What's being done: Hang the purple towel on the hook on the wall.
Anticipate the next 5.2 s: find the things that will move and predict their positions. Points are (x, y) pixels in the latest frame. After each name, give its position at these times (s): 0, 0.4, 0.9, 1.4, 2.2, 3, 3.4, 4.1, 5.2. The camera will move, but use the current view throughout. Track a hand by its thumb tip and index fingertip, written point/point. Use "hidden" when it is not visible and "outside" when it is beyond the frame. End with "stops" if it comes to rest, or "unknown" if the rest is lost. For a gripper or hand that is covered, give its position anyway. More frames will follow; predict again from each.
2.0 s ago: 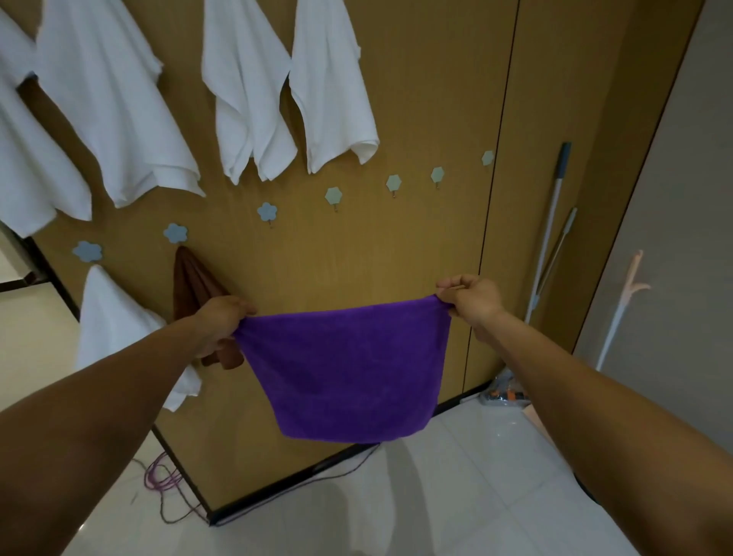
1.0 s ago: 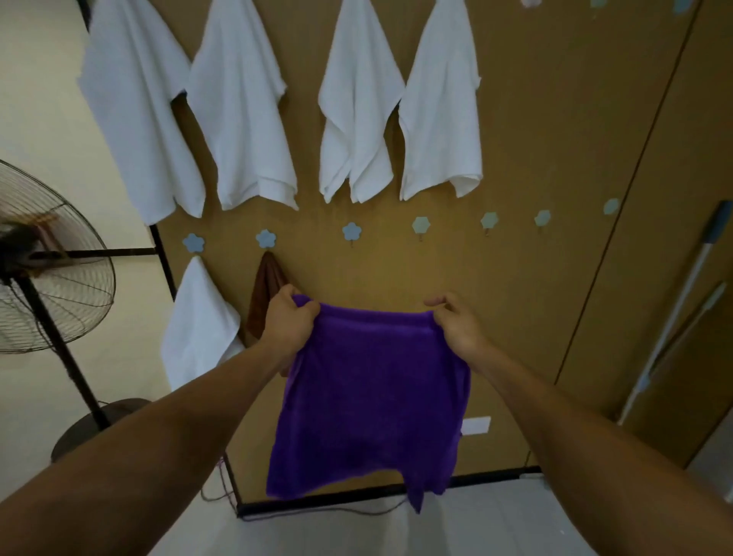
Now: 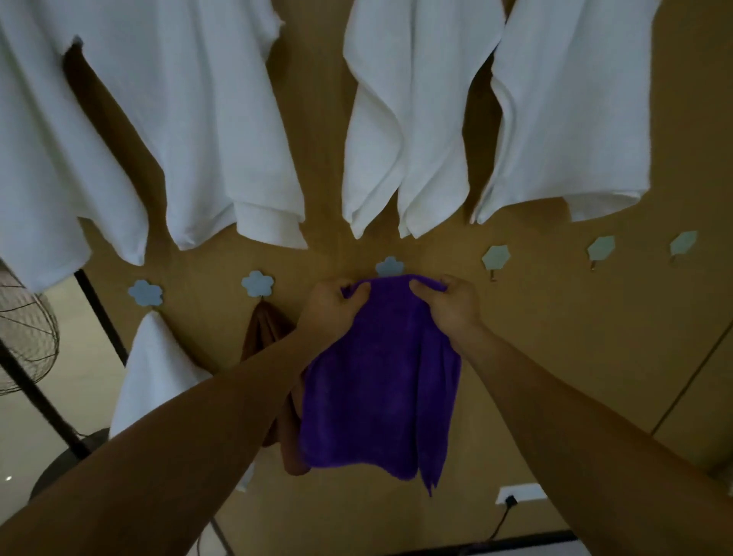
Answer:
purple towel: (384, 378) (384, 364) (381, 380) (381, 382) (388, 368) (398, 349) stops
left hand: (365, 282)/(360, 304) (362, 288)/(359, 304) (373, 319)/(357, 331) (382, 341)/(379, 319) (379, 360)/(353, 335) outside unknown
right hand: (409, 281)/(414, 289) (407, 286)/(411, 298) (403, 313)/(424, 309) (394, 345)/(398, 315) (409, 370)/(420, 342) outside unknown

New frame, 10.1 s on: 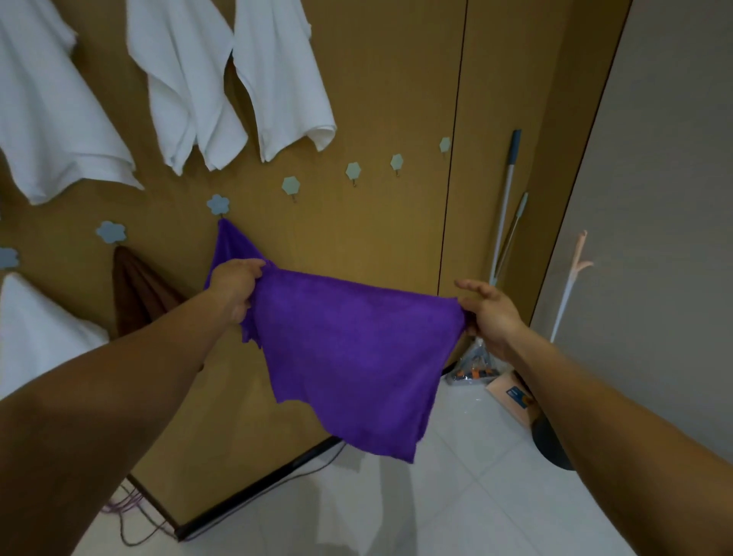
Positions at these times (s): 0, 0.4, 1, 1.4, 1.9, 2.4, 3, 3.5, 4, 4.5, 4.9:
purple towel: (353, 355) (351, 348) (388, 357) (377, 317) (336, 306) (312, 253) (309, 235) (309, 244) (310, 240) (311, 252) (313, 244)
left hand: (259, 274)/(270, 261) (258, 278)/(269, 262) (303, 305)/(301, 299) (297, 274)/(292, 274) (319, 237)/(311, 249) (294, 210)/(297, 222) (280, 204)/(279, 219) (288, 222)/(279, 223) (295, 214)/(285, 210) (299, 277)/(297, 276) (299, 228)/(291, 216)
right hand: (461, 303)/(453, 287) (449, 291)/(446, 292) (448, 291)/(460, 291) (428, 258)/(439, 256) (348, 251)/(353, 251) (322, 210)/(324, 214) (303, 197)/(311, 210) (312, 220)/(311, 215) (310, 216)/(307, 210) (334, 268)/(331, 262) (306, 247)/(302, 219)

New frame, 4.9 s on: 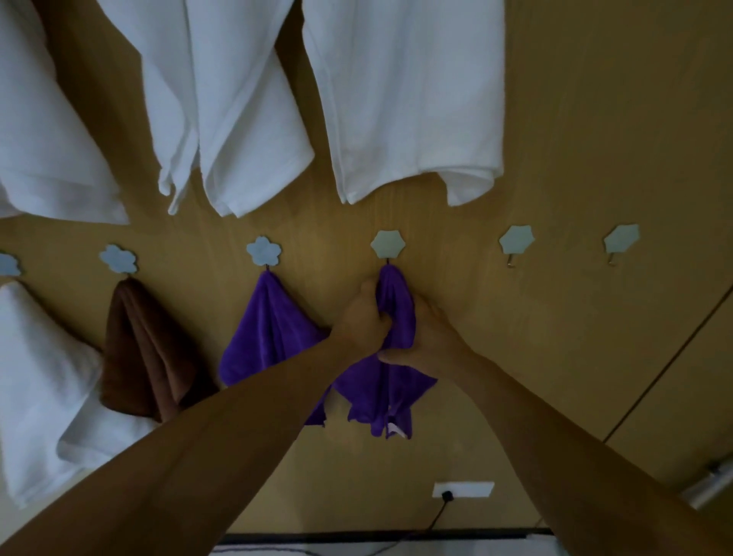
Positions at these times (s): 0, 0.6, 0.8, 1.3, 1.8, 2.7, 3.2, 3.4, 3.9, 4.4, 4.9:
purple towel: (389, 355) (378, 367) (348, 388) outside stops
left hand: (382, 312)/(379, 286) (379, 335)/(366, 300) (369, 354)/(358, 303) outside/(455, 520) unknown
right hand: (378, 353)/(395, 293) (397, 355)/(404, 333) (415, 386)/(443, 343) outside unknown

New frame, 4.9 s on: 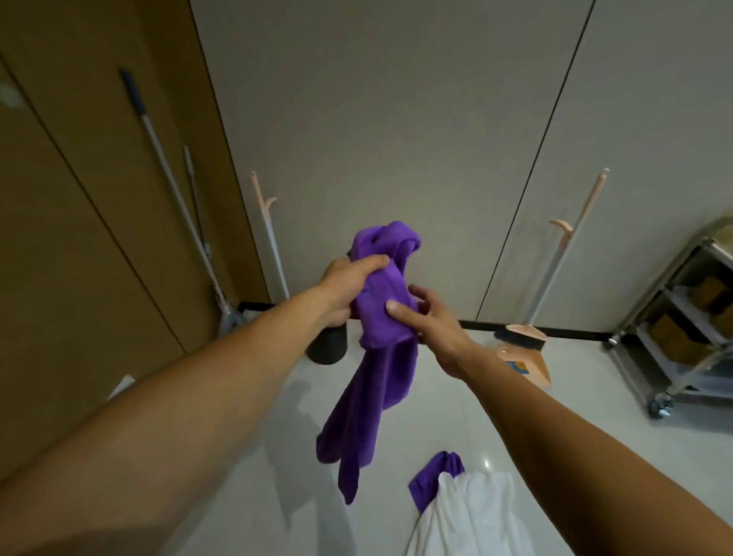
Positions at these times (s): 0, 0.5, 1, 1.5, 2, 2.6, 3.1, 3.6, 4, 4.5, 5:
purple towel: (378, 344) (280, 330) (253, 291) (236, 291) (212, 282) (176, 336) (145, 321) (168, 332) (171, 320) (192, 328) (184, 299)
left hand: (391, 265)/(388, 269) (254, 213)/(257, 194) (152, 159)/(154, 149) (220, 230)/(226, 234) (159, 257)/(170, 232) (36, 266)/(42, 274) outside (13, 283)/(18, 275) (9, 287)/(29, 292) (63, 300)/(65, 289) (54, 286)/(49, 294)
right hand: (388, 304)/(402, 292) (248, 297)/(290, 252) (249, 278)/(251, 250) (231, 232)/(214, 232) (263, 231)/(262, 247) (262, 235)/(259, 241) (248, 221)/(244, 208) (259, 218)/(258, 214) (270, 220)/(267, 220) (275, 229)/(273, 233) (236, 222)/(253, 226)

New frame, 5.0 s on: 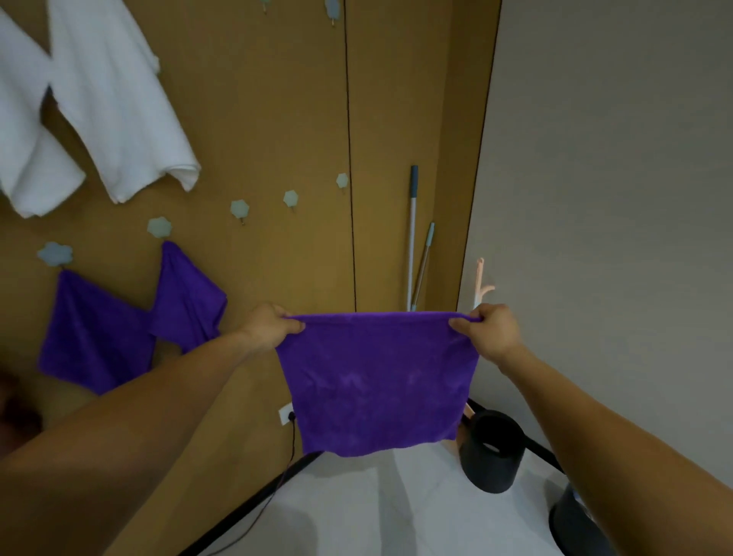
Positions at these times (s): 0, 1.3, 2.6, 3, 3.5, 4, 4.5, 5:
purple towel: (378, 381) (271, 321) (258, 312) (255, 317) (252, 315) (257, 306) (272, 290) (272, 290)
left hand: (305, 327)/(300, 331) (245, 237)/(251, 239) (241, 240)/(228, 240) (247, 291)/(245, 293) (241, 259)/(238, 253) (250, 277)/(234, 271) (279, 325)/(269, 309) (420, 440)/(426, 410)
right hand: (451, 322)/(466, 331) (270, 233)/(275, 239) (265, 241)/(269, 240) (265, 273)/(264, 266) (254, 252)/(249, 243) (268, 270)/(271, 259) (305, 320)/(320, 294) (457, 460)/(490, 434)

